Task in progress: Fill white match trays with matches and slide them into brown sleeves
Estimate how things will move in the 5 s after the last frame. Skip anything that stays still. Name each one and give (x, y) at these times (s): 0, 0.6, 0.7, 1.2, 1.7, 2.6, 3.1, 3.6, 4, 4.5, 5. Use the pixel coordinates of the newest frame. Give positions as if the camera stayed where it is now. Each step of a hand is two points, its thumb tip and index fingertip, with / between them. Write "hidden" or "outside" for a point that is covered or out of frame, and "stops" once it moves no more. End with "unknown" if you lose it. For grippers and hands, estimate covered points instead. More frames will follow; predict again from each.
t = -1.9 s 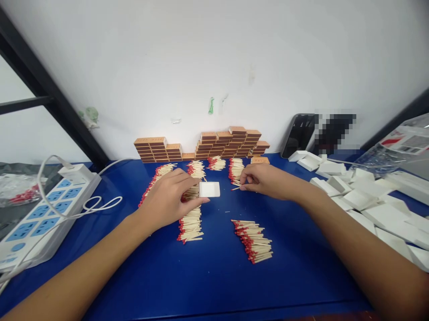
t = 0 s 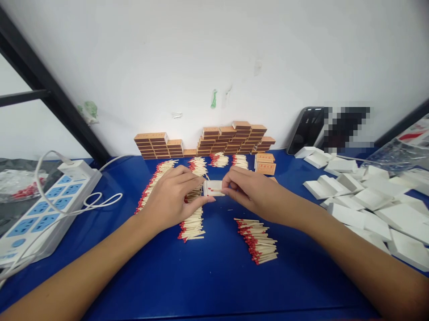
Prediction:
small bunch of red-tipped matches: hidden hidden hidden hidden (239, 182) (235, 189) (237, 191) (236, 193) (236, 194) (235, 190) (235, 194)
right hand: (224, 191)/(228, 195) (226, 188)/(225, 190) (225, 191)/(223, 176) (229, 197)/(229, 185) (245, 181)/(248, 185) (242, 186)/(245, 190) (242, 189)/(245, 192) (242, 199)/(242, 191) (242, 196)/(245, 198) (239, 190)/(244, 195) (240, 191)/(245, 196)

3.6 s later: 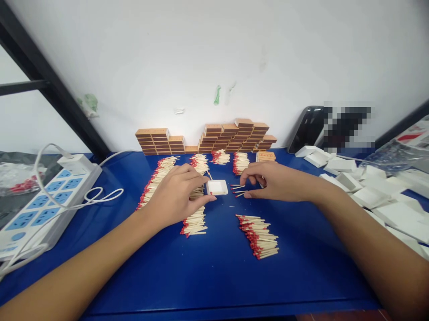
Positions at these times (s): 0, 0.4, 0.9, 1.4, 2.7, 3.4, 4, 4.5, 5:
small bunch of red-tipped matches: (238, 189) (238, 191) (236, 187) (237, 190) (221, 191) hidden hidden hidden hidden
right hand: (244, 195)/(244, 188) (244, 192)/(247, 194) (241, 186)/(245, 192) (241, 188)/(246, 192) (228, 186)/(229, 190) (243, 183)/(247, 187) (248, 173)/(250, 177) stops

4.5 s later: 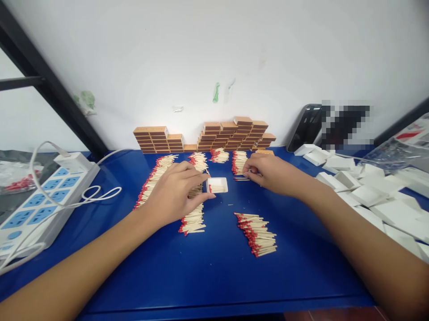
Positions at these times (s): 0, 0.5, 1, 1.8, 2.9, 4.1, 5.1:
small bunch of red-tipped matches: (242, 179) (242, 179) (241, 179) (240, 182) (234, 191) (241, 192) (225, 187)
right hand: (248, 173)/(248, 178) (247, 173)/(248, 178) (246, 174)/(249, 179) (246, 178)/(248, 183) (239, 193)/(243, 194) (241, 202)/(244, 194) (232, 183)/(237, 187)

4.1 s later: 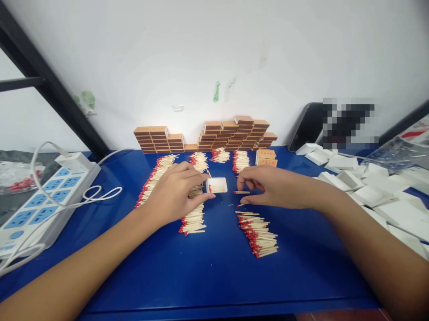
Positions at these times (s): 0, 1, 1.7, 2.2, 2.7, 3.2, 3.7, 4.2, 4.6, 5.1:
small bunch of red-tipped matches: (242, 192) (226, 187) (223, 190) (222, 190) (222, 187) hidden hidden hidden hidden hidden
small bunch of red-tipped matches: hidden hidden hidden hidden hidden (242, 175) (242, 178) (241, 179) (243, 184) (242, 185)
left hand: (213, 196)/(210, 180) (219, 202)/(216, 185) (220, 203)/(217, 186) (220, 202)/(216, 185) (221, 202)/(218, 183) (217, 195)/(212, 181) stops
right hand: (242, 202)/(245, 194) (233, 182)/(237, 187) (227, 190)/(232, 191) (229, 188)/(234, 190) (225, 187)/(228, 189) (249, 177)/(246, 176) (248, 176)/(249, 177) (248, 178)/(251, 179) (247, 184)/(250, 184) (247, 181)/(249, 184)

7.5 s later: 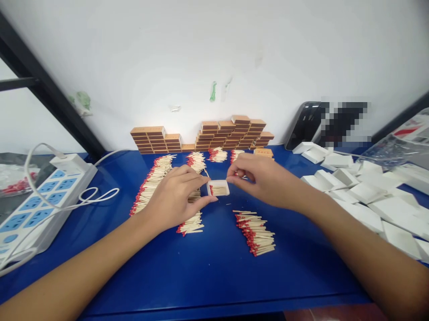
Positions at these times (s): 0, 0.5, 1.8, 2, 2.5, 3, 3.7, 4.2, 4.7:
small bunch of red-tipped matches: hidden (239, 181) (239, 186) (238, 185) (232, 184) (220, 188) hidden hidden hidden
small bunch of red-tipped matches: hidden hidden hidden hidden hidden hidden (236, 183) (236, 182) (219, 186)
right hand: (232, 177)/(233, 181) (239, 180)/(243, 183) (240, 192)/(244, 185) (239, 187)/(243, 189) (236, 183)/(240, 188) (224, 184)/(228, 187) (244, 179)/(244, 183) (242, 180)/(245, 184) (225, 184)/(229, 188)

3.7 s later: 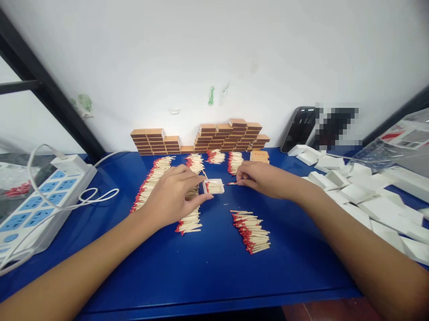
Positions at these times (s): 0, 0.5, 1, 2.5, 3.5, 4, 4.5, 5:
small bunch of red-tipped matches: (233, 184) (233, 182) (217, 187) hidden hidden hidden hidden hidden
small bunch of red-tipped matches: hidden hidden hidden hidden (238, 211) (236, 204) (233, 203) (219, 192)
right hand: (242, 180)/(241, 184) (240, 181)/(243, 185) (223, 184)/(227, 188) (221, 185)/(224, 188) (248, 210)/(245, 204) (244, 208)/(246, 205) (244, 205)/(246, 208) (225, 196)/(228, 197)

